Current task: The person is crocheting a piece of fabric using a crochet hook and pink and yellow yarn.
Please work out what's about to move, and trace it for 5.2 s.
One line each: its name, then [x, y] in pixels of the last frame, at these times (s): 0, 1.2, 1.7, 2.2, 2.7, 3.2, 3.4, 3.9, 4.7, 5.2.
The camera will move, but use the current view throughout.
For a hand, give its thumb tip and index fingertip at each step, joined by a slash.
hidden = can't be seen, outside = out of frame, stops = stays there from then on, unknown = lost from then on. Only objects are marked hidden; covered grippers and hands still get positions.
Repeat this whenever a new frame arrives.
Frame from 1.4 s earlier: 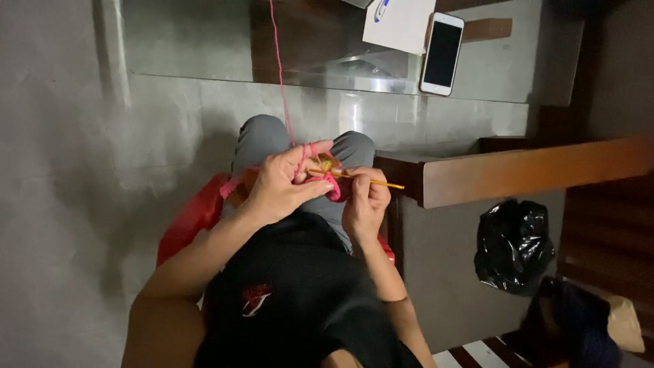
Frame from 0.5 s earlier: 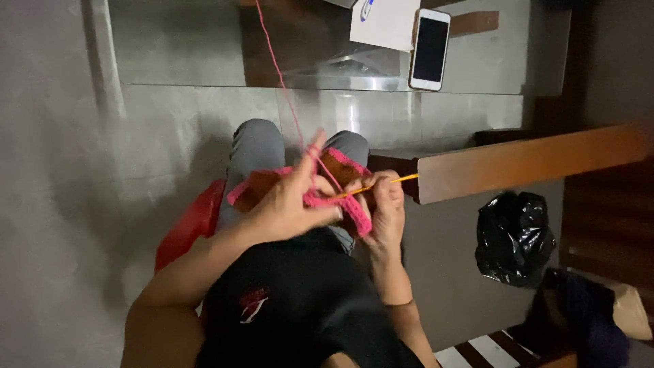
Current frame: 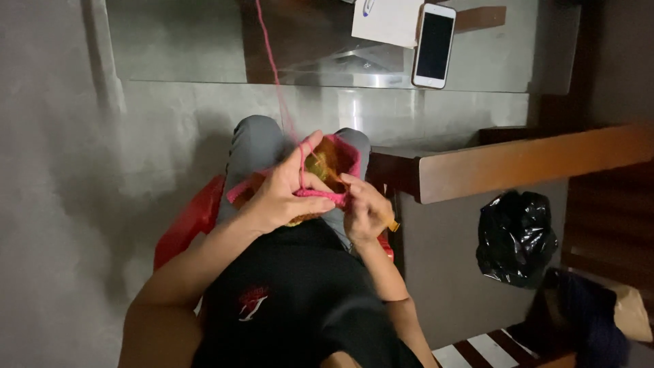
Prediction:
orange crochet hook: [358, 194] [363, 215] [368, 204] [354, 207] [372, 201] [363, 201] [365, 206] [376, 208] [365, 212] [372, 219]
left hand: [332, 210]/[318, 135] [334, 202]/[324, 138] [338, 203]/[334, 148] [330, 201]/[327, 140] [329, 195]/[326, 142] [333, 189]/[331, 138] [325, 184]/[328, 141] [328, 194]/[330, 147] [336, 195]/[331, 138] [323, 190]/[325, 143]
right hand: [356, 197]/[348, 186] [349, 220]/[340, 202] [358, 202]/[347, 194] [345, 207]/[336, 192] [374, 201]/[357, 196] [359, 204]/[348, 188] [367, 207]/[356, 196] [380, 209]/[365, 201] [359, 216]/[352, 200] [372, 222]/[364, 217]

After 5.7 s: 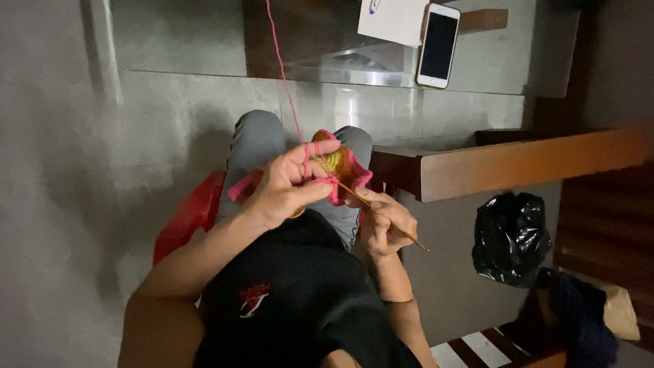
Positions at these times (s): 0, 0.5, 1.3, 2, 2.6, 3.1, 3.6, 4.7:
orange crochet hook: [380, 214] [381, 197] [329, 173] [345, 181] [308, 190] [280, 256] [315, 354] [321, 328]
pink, brown and yellow crocheted fabric: [325, 171] [324, 179] [302, 175] [316, 162] [301, 203] [250, 303] [284, 337] [233, 332]
pink yarn strand: [284, 82] [285, 82] [267, 69] [273, 36] [289, 71] [214, 214] [217, 290] [229, 255]
left hand: [335, 190]/[338, 142] [328, 199]/[340, 160] [294, 168]/[295, 164] [318, 170]/[317, 170] [275, 180]/[276, 176] [228, 270]/[232, 270] [258, 357]/[264, 356] [288, 328]/[265, 281]
right hand: [385, 217]/[372, 214] [394, 195]/[377, 195] [427, 102]/[429, 107] [425, 84]/[417, 91] [321, 180]/[295, 175] [285, 325]/[289, 272] [344, 294]/[337, 283] [304, 333]/[294, 306]

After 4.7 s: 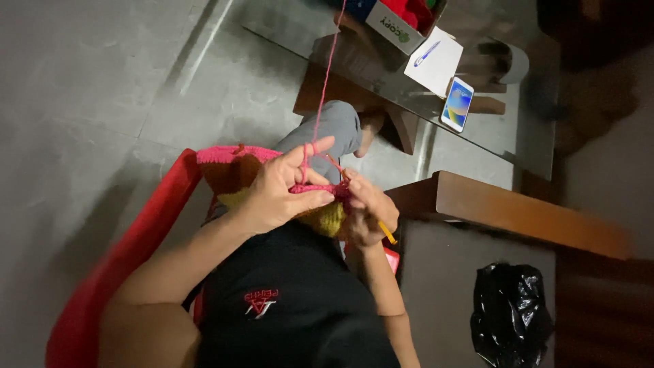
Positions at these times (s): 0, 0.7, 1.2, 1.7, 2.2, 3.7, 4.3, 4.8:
orange crochet hook: [368, 208] [375, 195] [382, 199] [374, 201] [368, 187] [389, 201] [393, 211] [394, 212]
left hand: [331, 204]/[330, 142] [332, 193]/[324, 127] [330, 189]/[333, 138] [337, 191]/[324, 116] [342, 193]/[317, 120] [327, 194]/[337, 133] [324, 193]/[348, 156] [328, 198]/[348, 145]
right hand: [354, 200]/[344, 183] [362, 183]/[352, 177] [386, 201]/[368, 186] [373, 202]/[359, 189] [371, 187]/[355, 176] [399, 200]/[379, 195] [401, 210]/[381, 206] [401, 211]/[382, 204]

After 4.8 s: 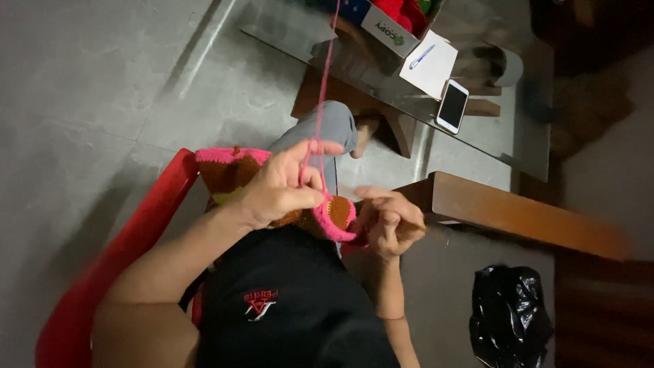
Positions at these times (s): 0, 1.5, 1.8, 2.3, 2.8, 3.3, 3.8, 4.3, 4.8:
orange crochet hook: [388, 215] [365, 206] [373, 202] [420, 209] [387, 203] [364, 203] [366, 186] [368, 184] [374, 189]
pink, brown and yellow crocheted fabric: [278, 194] [265, 186] [267, 187] [287, 199] [288, 199] [282, 197] [280, 193] [285, 196] [284, 198]
left hand: [322, 200]/[343, 148] [325, 199]/[343, 158] [337, 201]/[344, 188] [332, 187]/[333, 174] [334, 190]/[335, 175] [329, 181]/[330, 167] [327, 208]/[308, 122] [322, 198]/[327, 132] [318, 198]/[319, 135]
right hand: [395, 213]/[377, 207] [342, 188]/[339, 184] [350, 190]/[343, 186] [450, 217]/[401, 206] [397, 205]/[370, 193] [348, 200]/[341, 188] [365, 181]/[348, 174] [376, 180]/[361, 173] [384, 186]/[367, 188]

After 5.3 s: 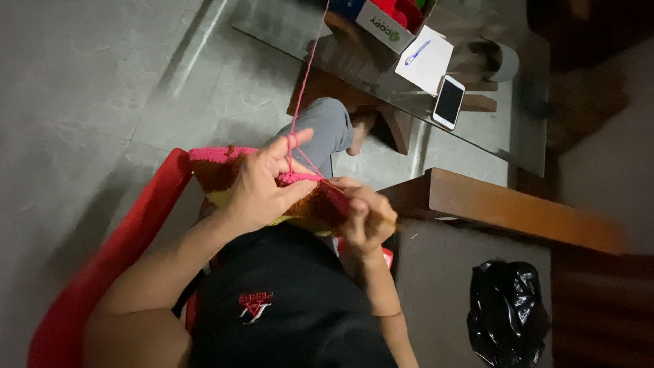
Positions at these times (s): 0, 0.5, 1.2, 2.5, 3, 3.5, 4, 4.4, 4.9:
orange crochet hook: [358, 201] [369, 217] [351, 211] [373, 199] [369, 199] [371, 207] [402, 212] [401, 200] [389, 183]
pink, brown and yellow crocheted fabric: [276, 192] [277, 193] [261, 186] [271, 186] [268, 187] [265, 185] [282, 188] [292, 198] [284, 196]
pink yarn strand: [306, 78] [305, 77] [310, 75] [324, 70] [326, 74] [326, 71] [323, 59] [330, 68] [333, 72]
left hand: [312, 183]/[309, 128] [316, 186]/[319, 139] [324, 190]/[329, 129] [338, 210]/[326, 116] [340, 203]/[333, 119] [346, 201]/[348, 135] [343, 206]/[349, 128] [344, 208]/[357, 146] [363, 201]/[361, 118]
right hand: [352, 200]/[346, 196] [357, 219]/[342, 197] [330, 187]/[332, 180] [376, 195]/[361, 194] [365, 201]/[354, 187] [356, 208]/[350, 189] [405, 212]/[385, 200] [412, 197]/[389, 197] [407, 184]/[391, 181]

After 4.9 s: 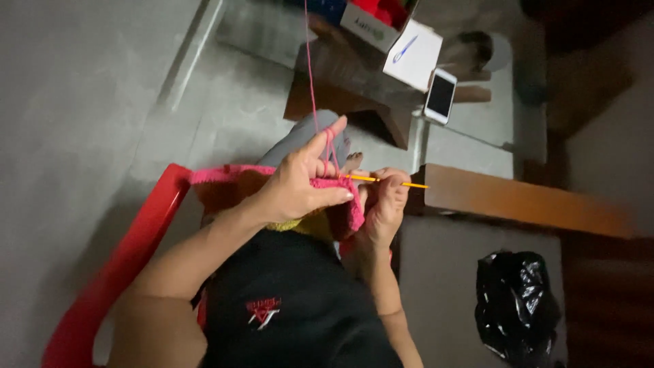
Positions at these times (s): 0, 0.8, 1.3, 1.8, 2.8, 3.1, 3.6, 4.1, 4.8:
orange crochet hook: [380, 181] [382, 183] [365, 187] [379, 181] [376, 185] [380, 187] [385, 191] [372, 195] [368, 188]
left hand: [351, 201]/[344, 120] [338, 217]/[339, 142] [342, 208]/[330, 135] [334, 212]/[332, 138] [338, 208]/[331, 135] [334, 216]/[334, 137] [319, 212]/[350, 153] [333, 190]/[313, 120] [331, 210]/[334, 142]
right hand: [398, 181]/[383, 179] [396, 181]/[378, 181] [369, 183]/[354, 181] [393, 179]/[375, 174] [389, 184]/[370, 181] [393, 185]/[373, 182] [399, 187]/[377, 189] [362, 181]/[354, 181] [380, 185]/[362, 182]

